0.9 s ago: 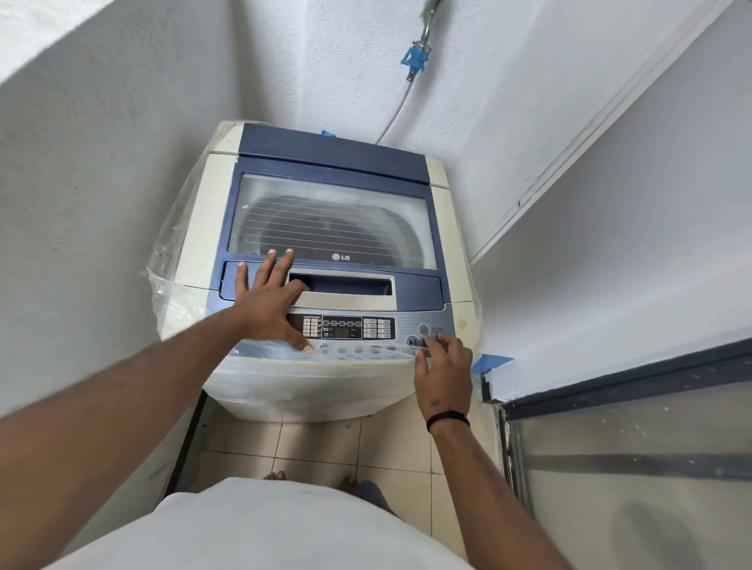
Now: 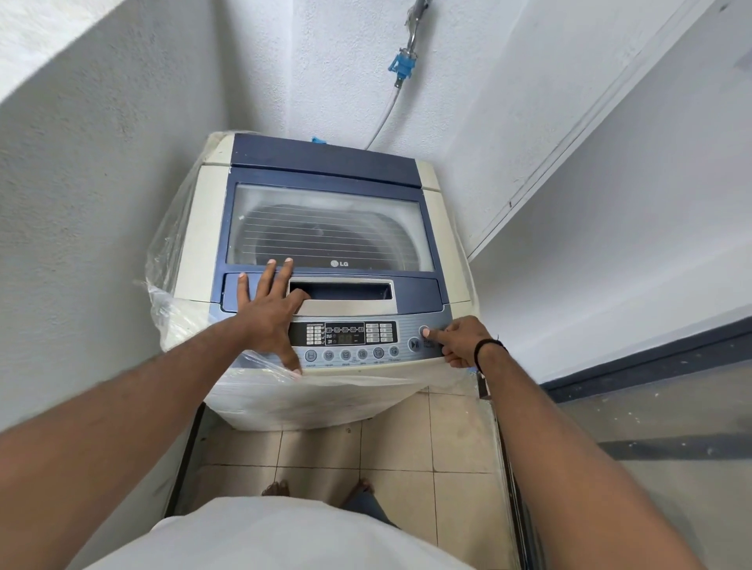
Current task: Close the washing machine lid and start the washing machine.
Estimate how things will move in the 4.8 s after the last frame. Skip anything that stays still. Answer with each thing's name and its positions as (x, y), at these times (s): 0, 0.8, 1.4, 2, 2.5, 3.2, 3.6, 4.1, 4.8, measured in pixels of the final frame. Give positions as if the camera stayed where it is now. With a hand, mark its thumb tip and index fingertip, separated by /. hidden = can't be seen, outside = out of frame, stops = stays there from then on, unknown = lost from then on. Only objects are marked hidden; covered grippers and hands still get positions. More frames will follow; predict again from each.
right hand: (420, 332)/(446, 339) (418, 329)/(442, 329) (413, 369)/(446, 335) (389, 368)/(396, 350) (308, 421)/(330, 359) (314, 414)/(332, 348) (316, 404)/(332, 344) (376, 403)/(388, 376) (375, 411)/(395, 365)

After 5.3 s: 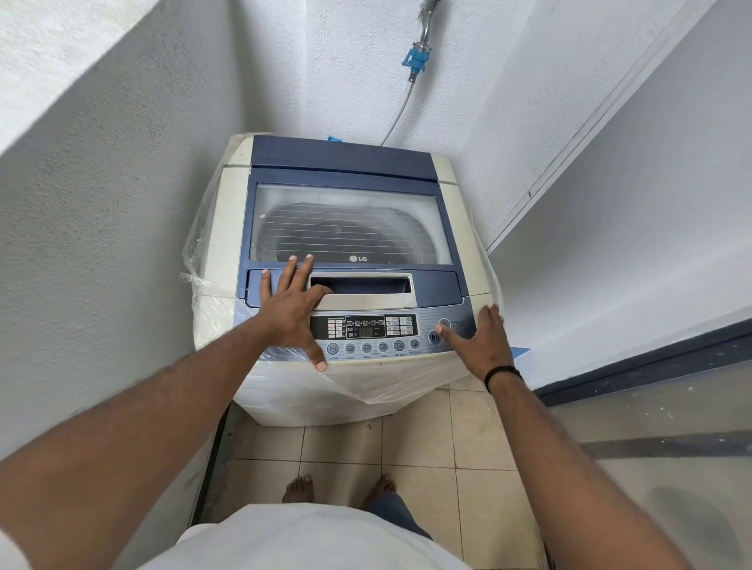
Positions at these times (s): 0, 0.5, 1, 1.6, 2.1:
right hand: (437, 327)/(480, 312) (435, 333)/(486, 304) (434, 330)/(481, 306) (430, 365)/(460, 335) (427, 368)/(460, 335)

